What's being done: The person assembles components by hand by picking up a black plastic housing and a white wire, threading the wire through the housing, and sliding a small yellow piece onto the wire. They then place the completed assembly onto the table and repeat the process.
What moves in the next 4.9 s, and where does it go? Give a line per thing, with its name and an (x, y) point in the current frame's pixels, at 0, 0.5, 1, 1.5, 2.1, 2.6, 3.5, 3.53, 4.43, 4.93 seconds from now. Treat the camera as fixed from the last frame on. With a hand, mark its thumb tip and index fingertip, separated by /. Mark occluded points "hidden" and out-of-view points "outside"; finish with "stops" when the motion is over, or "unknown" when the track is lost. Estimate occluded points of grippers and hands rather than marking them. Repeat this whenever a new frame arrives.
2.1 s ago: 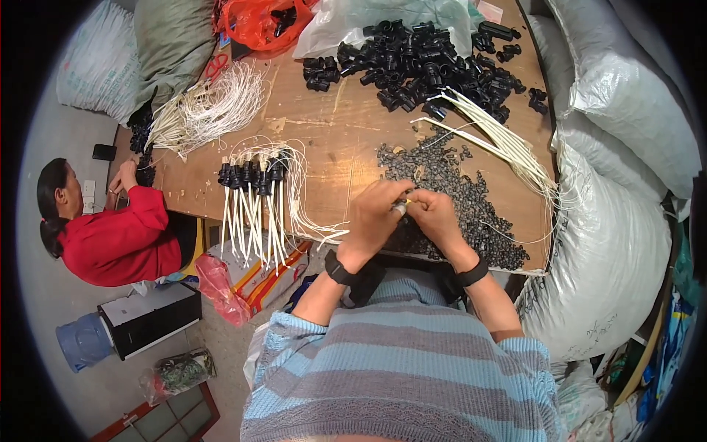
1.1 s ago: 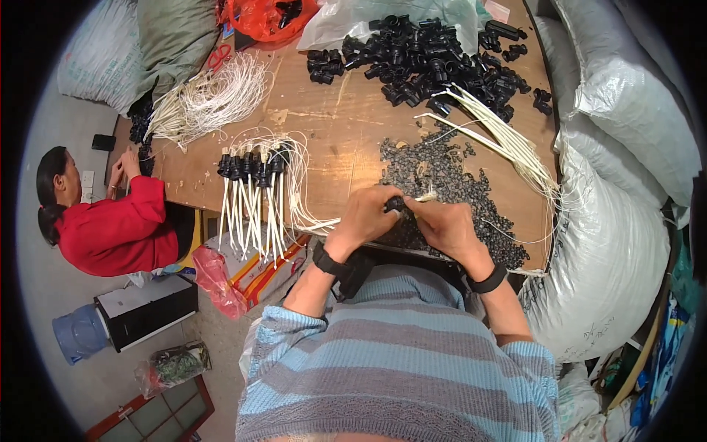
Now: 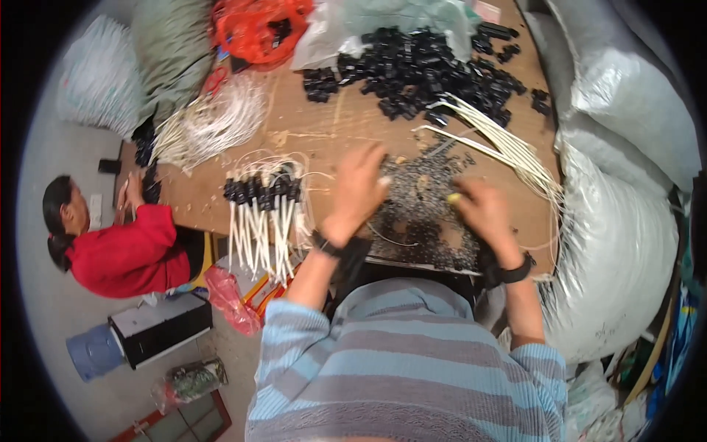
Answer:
black housing assembled on white wire: (336, 194) (311, 184) (290, 174) (303, 200) (362, 215) (358, 214) (295, 190) stops
black plastic housing: hidden (404, 135) (379, 146) (379, 146) (379, 146) (379, 146) (379, 146) (379, 146) (356, 190) (353, 194)
white sleeved wire: hidden (451, 188) (435, 163) (432, 170) (432, 170) (432, 170) (432, 170) (436, 171) (410, 205) (407, 208)
left hand: (380, 178)/(381, 149) (389, 144)/(400, 121) (322, 190)/(311, 166) (311, 212)/(309, 190) (357, 226)/(366, 203) (352, 223)/(357, 196) (359, 181)/(370, 160) (363, 172)/(373, 150) (361, 199)/(369, 176) (355, 203)/(366, 192)
right hand: (455, 199)/(455, 183) (497, 191)/(502, 183) (475, 198)/(473, 186) (425, 205)/(423, 189) (379, 208)/(373, 207) (386, 217)/(384, 215) (436, 197)/(437, 188) (443, 192)/(443, 184) (443, 219)/(433, 205) (446, 222)/(434, 207)

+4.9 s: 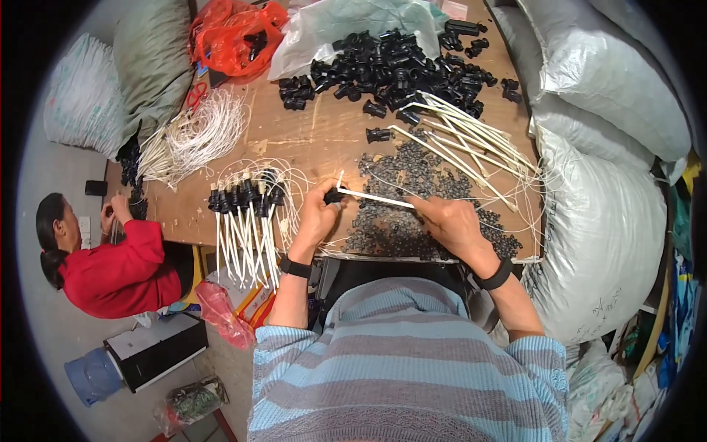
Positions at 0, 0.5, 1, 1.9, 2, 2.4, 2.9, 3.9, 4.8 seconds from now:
black plastic housing: (334, 196) (357, 206) (367, 201) (369, 210) (372, 211) (373, 208) (372, 211) (381, 216) (377, 220)
white sleeved wire: (387, 201) (406, 204) (360, 214) (330, 229) (335, 228) (349, 226) (328, 228) (326, 229) hidden
left hand: (337, 205)/(346, 193) (356, 206)/(369, 198) (375, 206)/(376, 200) (355, 223)/(369, 200) (358, 224)/(373, 201) (372, 218)/(378, 196) (359, 223)/(373, 202) (365, 225)/(378, 206) (370, 218)/(374, 213)
right hand: (428, 213)/(414, 200) (435, 203)/(431, 175) (386, 231)/(381, 217) (404, 212)/(400, 204) (403, 212)/(399, 205) (396, 220)/(393, 216) (403, 214)/(396, 207) (399, 217)/(395, 211) (389, 223)/(384, 214)

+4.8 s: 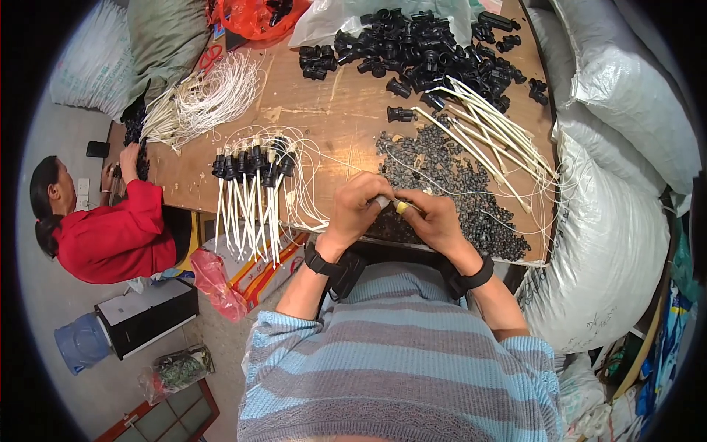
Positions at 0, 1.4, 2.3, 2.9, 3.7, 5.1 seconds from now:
black plastic housing: (390, 202) (412, 202) (402, 188) (411, 200) (297, 174) (301, 176)
white sleeved wire: hidden (383, 213) (345, 182) (345, 204) hidden (305, 206)
black plastic housing: (401, 115) (401, 115) (401, 115) (401, 115) (401, 115) (431, 177)
left hand: (382, 199)/(388, 194) (357, 168)/(366, 158) (395, 191)/(402, 174) (406, 207)/(416, 191) (307, 183)/(288, 155) (409, 207)/(434, 184)
right hand: (401, 207)/(397, 197) (421, 194)/(418, 194) (425, 192)/(422, 185) (424, 202)/(426, 199) (391, 245)/(385, 228) (435, 191)/(439, 188)

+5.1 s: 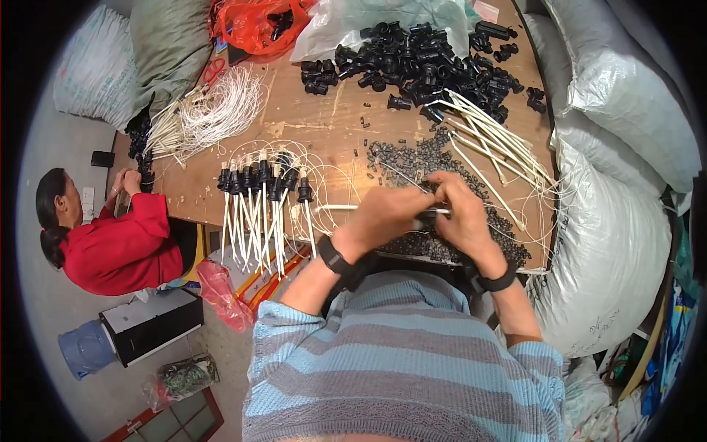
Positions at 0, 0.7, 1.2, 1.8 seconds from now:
black plastic housing: (430, 190) (389, 195) (399, 205) (398, 207)
white sleeved wire: (359, 208) (365, 214) (345, 226) (338, 224)
left hand: (410, 220)/(433, 196) (383, 208)/(392, 184) (386, 217)/(401, 194) (395, 210)/(399, 201)
right hand: (434, 204)/(438, 201) (420, 210)/(417, 204) (415, 211)/(417, 209) (412, 216)/(407, 201)

